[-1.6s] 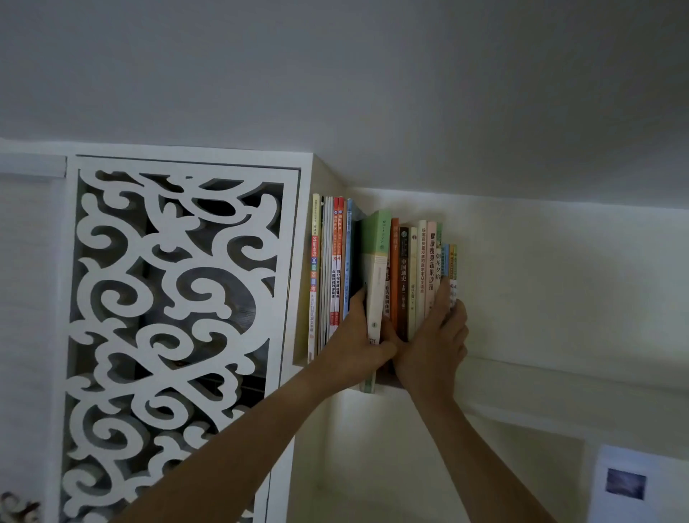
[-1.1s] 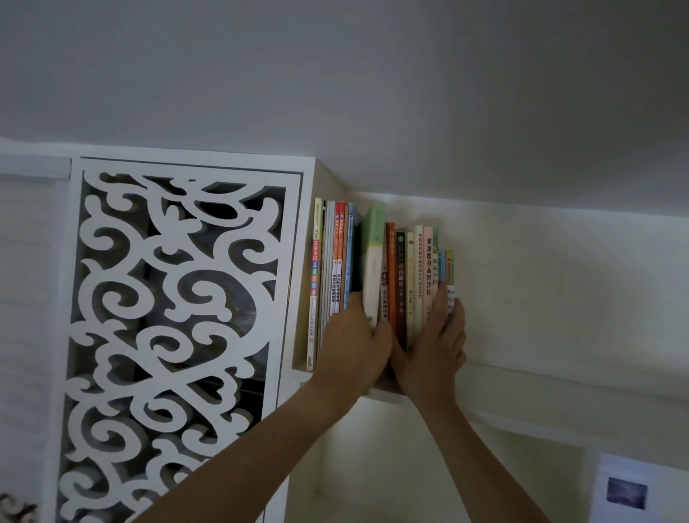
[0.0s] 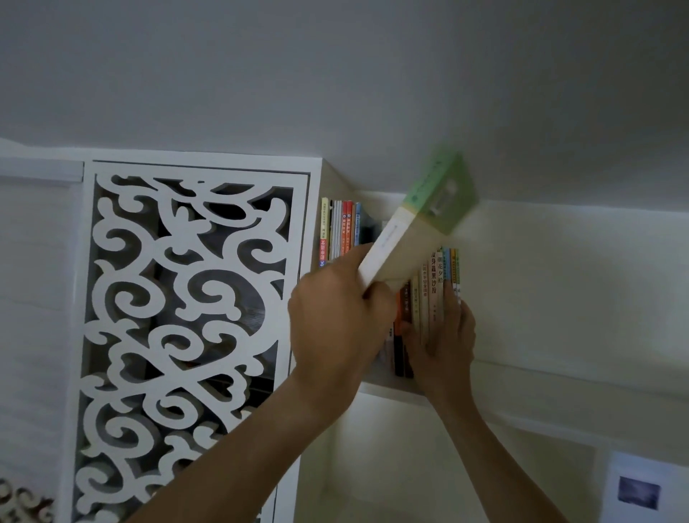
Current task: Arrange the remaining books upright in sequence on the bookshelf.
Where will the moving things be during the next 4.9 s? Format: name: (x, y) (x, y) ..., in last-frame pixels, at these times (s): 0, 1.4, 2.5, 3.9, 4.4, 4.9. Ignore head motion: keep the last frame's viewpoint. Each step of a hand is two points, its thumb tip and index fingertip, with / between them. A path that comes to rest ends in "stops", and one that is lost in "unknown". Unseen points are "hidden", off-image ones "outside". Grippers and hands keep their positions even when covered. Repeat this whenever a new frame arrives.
green and cream book: (404, 237) (385, 328) (365, 289) (356, 283) (358, 289) (358, 289)
white book with child portrait: hidden (428, 281) (429, 288) (367, 288) stops
orange-spined book: (398, 307) (438, 284) (448, 293) (386, 293) (377, 295) (377, 295)
pair of black and cream books: (410, 307) (455, 290) (463, 297) (399, 303) (389, 295) (390, 298)
bunch of pale pink and green books: (431, 302) (474, 287) (484, 294) (418, 301) (405, 291) (409, 299)
bunch of thin blue and green books: (452, 304) (494, 299) (505, 306) (443, 301) (429, 296) (431, 304)
left hand: (368, 279)/(382, 258) (402, 276)/(398, 299) (391, 336)/(403, 294) (374, 302)/(364, 263) (378, 302)/(364, 262) (393, 313)/(365, 265)
right hand: (406, 320)/(455, 284) (414, 322)/(495, 284) (421, 330)/(507, 288) (386, 345)/(447, 284) (369, 371)/(425, 296) (385, 370)/(427, 291)

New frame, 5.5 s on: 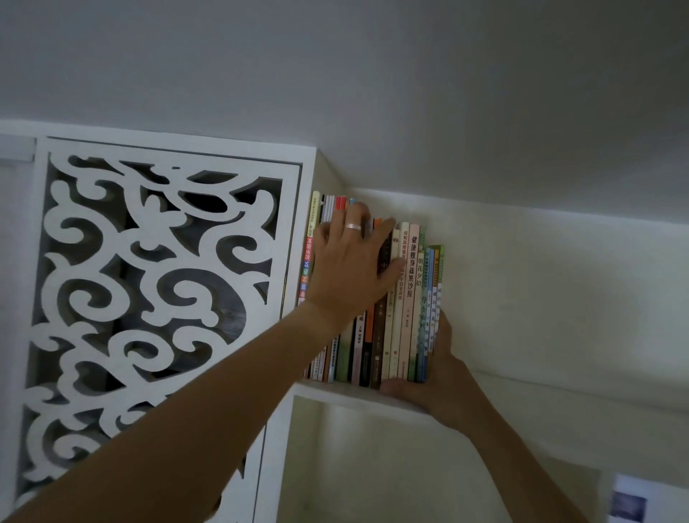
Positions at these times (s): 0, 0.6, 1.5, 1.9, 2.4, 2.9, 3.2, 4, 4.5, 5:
pair of black and cream books: (386, 305) (386, 305) (387, 305) (390, 311) (412, 328) (463, 327) (431, 314) (415, 311) stops
bunch of thin blue and green books: (430, 312) (430, 312) (430, 312) (429, 321) (458, 316) (501, 320) (510, 323) (434, 315) stops
left hand: (399, 257)/(385, 223) (403, 250)/(390, 225) (404, 288)/(381, 279) (406, 302)/(379, 284) (439, 332)/(391, 294) (488, 326)/(451, 297) (440, 307)/(421, 288) (422, 306)/(411, 275) (380, 299)/(351, 248) (406, 334)/(393, 280)
right hand: (380, 388)/(429, 300) (392, 350)/(426, 301) (425, 333)/(435, 305) (421, 339)/(441, 313) (410, 356)/(411, 312) (457, 357)/(489, 308) (481, 375)/(487, 322) (401, 389)/(433, 311) (377, 380)/(431, 309) (385, 393)/(426, 306)

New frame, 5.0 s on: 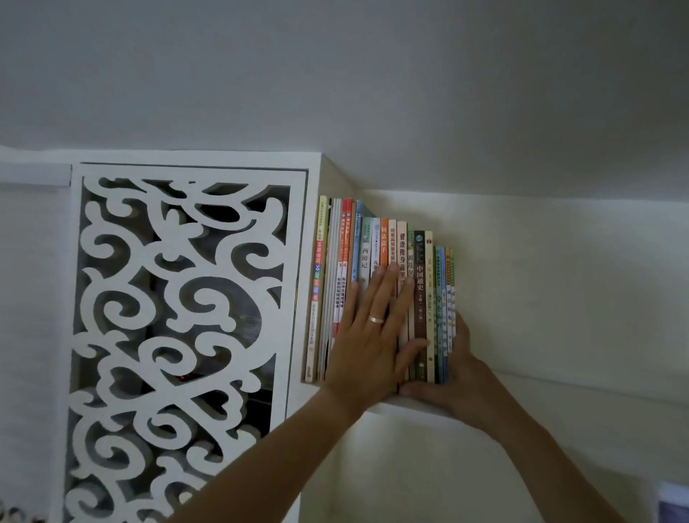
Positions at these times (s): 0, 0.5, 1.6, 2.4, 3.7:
left hand: (419, 334)/(403, 279) (416, 335)/(404, 283) (422, 359)/(390, 295) (422, 375)/(395, 297) (360, 323)/(357, 279)
right hand: (399, 394)/(440, 304) (421, 368)/(447, 301) (420, 396)/(445, 307) (416, 391)/(439, 306) (407, 391)/(447, 304)

